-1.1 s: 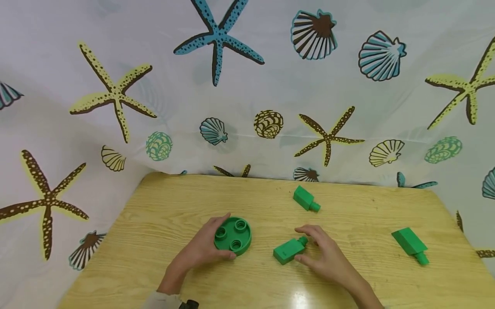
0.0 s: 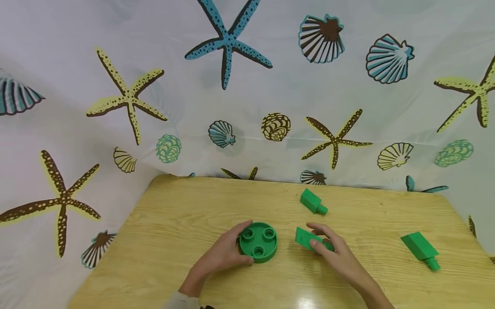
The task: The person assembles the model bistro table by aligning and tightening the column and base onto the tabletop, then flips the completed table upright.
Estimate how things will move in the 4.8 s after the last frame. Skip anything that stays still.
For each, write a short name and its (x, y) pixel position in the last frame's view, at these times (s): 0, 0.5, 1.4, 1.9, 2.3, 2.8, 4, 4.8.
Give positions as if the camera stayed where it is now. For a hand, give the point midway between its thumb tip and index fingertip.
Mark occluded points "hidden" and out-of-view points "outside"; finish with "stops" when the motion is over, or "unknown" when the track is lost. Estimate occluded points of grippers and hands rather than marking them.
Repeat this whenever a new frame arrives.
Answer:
round green base with three sockets: (258, 242) (266, 242) (277, 248) stops
green block leg with threaded peg: (311, 240) (313, 232) (303, 225) (293, 234) (293, 235) (293, 235) (293, 239) (288, 238)
left hand: (241, 231) (251, 231) (259, 235) stops
right hand: (288, 224) (293, 217) (291, 213) (281, 220) (281, 221) (281, 223) (281, 223) (271, 226)

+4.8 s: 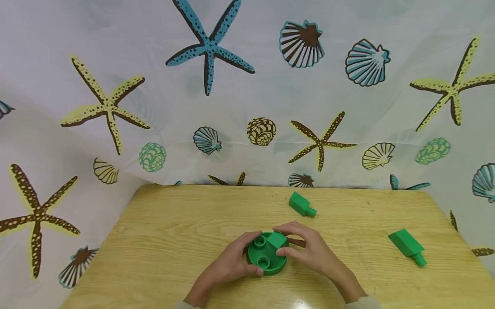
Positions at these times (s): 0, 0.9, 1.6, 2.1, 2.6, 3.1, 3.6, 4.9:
left hand: (249, 239) (250, 239) (250, 240) (250, 240) (250, 241) (249, 240) (251, 233) (271, 233)
right hand: (260, 231) (260, 224) (269, 226) (270, 229) (269, 231) (269, 230) (276, 221) (282, 198)

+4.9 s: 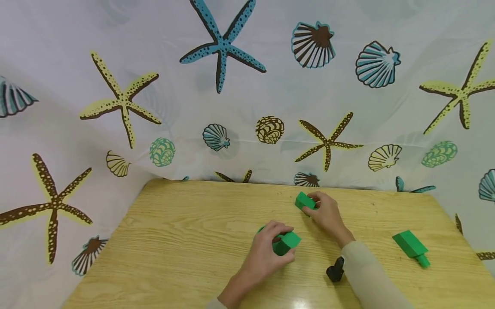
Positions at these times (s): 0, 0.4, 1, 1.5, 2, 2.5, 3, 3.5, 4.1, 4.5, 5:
round green base with three sockets: (275, 243) (274, 236) (276, 233) (282, 236) stops
green block leg with threaded peg: (287, 243) (280, 241) (273, 235) (270, 233) stops
green block leg with threaded peg: (306, 203) (313, 203) (330, 215) (320, 219) (310, 220) (302, 227) (298, 231) (299, 232) (297, 235) (296, 235) (293, 232)
left hand: (277, 230) (266, 229) (265, 226) (258, 222) stops
right hand: (287, 196) (294, 198) (303, 200) (305, 204) (297, 210) (289, 216) (284, 220) (285, 222) (281, 224) (284, 223) (278, 222)

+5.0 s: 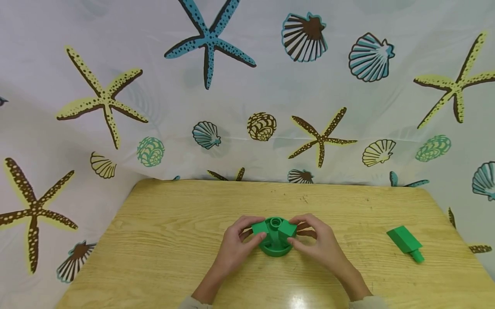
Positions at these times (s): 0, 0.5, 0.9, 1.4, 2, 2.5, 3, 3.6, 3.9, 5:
left hand: (251, 219) (252, 219) (251, 219) (251, 218) (251, 219) (252, 219) (252, 219) (252, 219) (251, 219) (283, 221)
right hand: (271, 222) (269, 221) (269, 219) (268, 216) (274, 217) (278, 224) (271, 225) (270, 227) (271, 226) (359, 210)

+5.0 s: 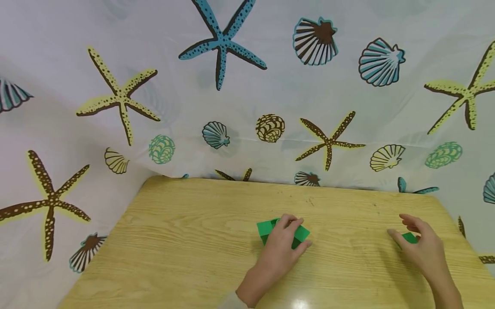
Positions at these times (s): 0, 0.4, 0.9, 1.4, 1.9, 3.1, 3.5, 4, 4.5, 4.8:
green block leg with threaded peg: (266, 230) (265, 229) (267, 213) (271, 207) (280, 208) (282, 209) stops
green block leg with threaded peg: (299, 235) (297, 234) (286, 234) (273, 230) (270, 229) stops
green block leg with threaded peg: (411, 241) (412, 244) (406, 244) (389, 236) (389, 236) (339, 216) (319, 220) (307, 221) (301, 224) (299, 225)
left hand: (289, 222) (288, 224) (276, 223) (267, 223) (260, 218) (258, 215) stops
right hand: (366, 214) (375, 225) (375, 225) (357, 218) (352, 216) (316, 200) (303, 208) (292, 211) (285, 214) (284, 216)

